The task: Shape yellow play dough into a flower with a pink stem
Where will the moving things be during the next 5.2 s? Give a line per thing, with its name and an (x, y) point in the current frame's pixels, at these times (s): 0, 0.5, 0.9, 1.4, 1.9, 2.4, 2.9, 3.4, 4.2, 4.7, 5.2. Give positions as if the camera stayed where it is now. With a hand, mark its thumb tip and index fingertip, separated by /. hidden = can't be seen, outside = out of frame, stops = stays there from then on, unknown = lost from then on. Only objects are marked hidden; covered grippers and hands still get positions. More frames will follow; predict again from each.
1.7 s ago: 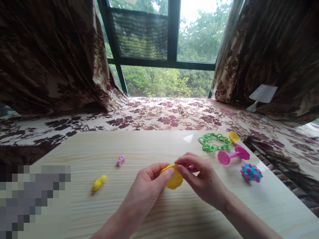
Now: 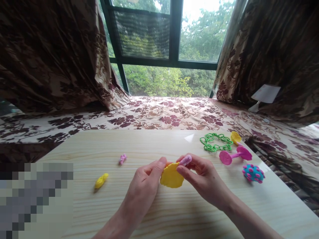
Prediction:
yellow play dough flower with pink stem: (173, 175) (173, 175) (176, 178) (177, 180) (176, 180) (176, 177) (177, 171) (178, 175) (173, 183) (175, 184) (176, 174)
left hand: (169, 165)/(178, 162) (167, 165)/(174, 159) (169, 167)/(178, 162) (168, 165)/(176, 160) (169, 164)/(174, 157) (172, 165)/(177, 159) (170, 165)/(172, 163) (171, 165)/(174, 162) (176, 170)/(180, 173) (175, 169)/(183, 170) (172, 166)/(180, 162)
right hand: (180, 168)/(178, 170) (179, 170)/(173, 170) (181, 167)/(175, 171) (180, 168)/(174, 172) (184, 162)/(174, 167) (182, 163)/(179, 171) (188, 155)/(185, 163) (186, 161)/(181, 160) (182, 169)/(179, 174) (180, 171)/(176, 173) (186, 162)/(181, 162)

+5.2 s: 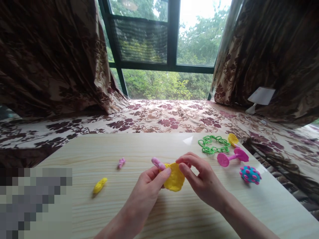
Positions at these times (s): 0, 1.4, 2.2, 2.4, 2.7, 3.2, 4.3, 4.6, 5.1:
yellow play dough flower with pink stem: (173, 177) (180, 185) (180, 177) (180, 181) (182, 187) (178, 183) (175, 188) (174, 188) (174, 186)
left hand: (170, 169)/(178, 165) (175, 179)/(184, 172) (177, 177)/(183, 174) (178, 176)/(185, 179) (178, 178)/(186, 186) (178, 177)/(186, 177) (175, 172)/(183, 167) (173, 172)/(182, 169) (173, 170)/(183, 168)
right hand: (184, 165)/(179, 165) (183, 170)/(176, 170) (187, 160)/(180, 163) (183, 165)/(180, 171) (181, 170)/(180, 177) (182, 167)/(179, 174) (181, 172)/(174, 172) (179, 173)/(172, 175) (180, 173)/(175, 172)

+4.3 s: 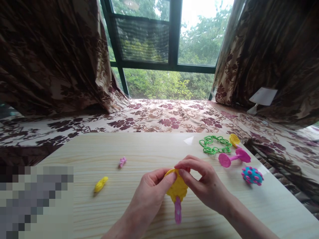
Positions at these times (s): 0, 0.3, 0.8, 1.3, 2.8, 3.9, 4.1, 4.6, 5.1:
yellow play dough flower with pink stem: (177, 188) (176, 188) (176, 186) (176, 181) (173, 181) (174, 177) (175, 179) (174, 184) (173, 183)
left hand: (177, 172)/(185, 167) (175, 172)/(184, 169) (175, 170)/(185, 168) (173, 170)/(181, 164) (171, 169)/(178, 163) (170, 168)/(175, 161) (172, 169)/(178, 162) (173, 171)/(180, 164) (173, 169)/(178, 167)
right hand: (183, 172)/(176, 172) (181, 173)/(174, 175) (182, 173)/(177, 172) (183, 170)/(180, 164) (181, 171)/(177, 167) (182, 169)/(177, 160) (183, 168)/(178, 166) (180, 170)/(177, 175) (181, 171)/(180, 175)

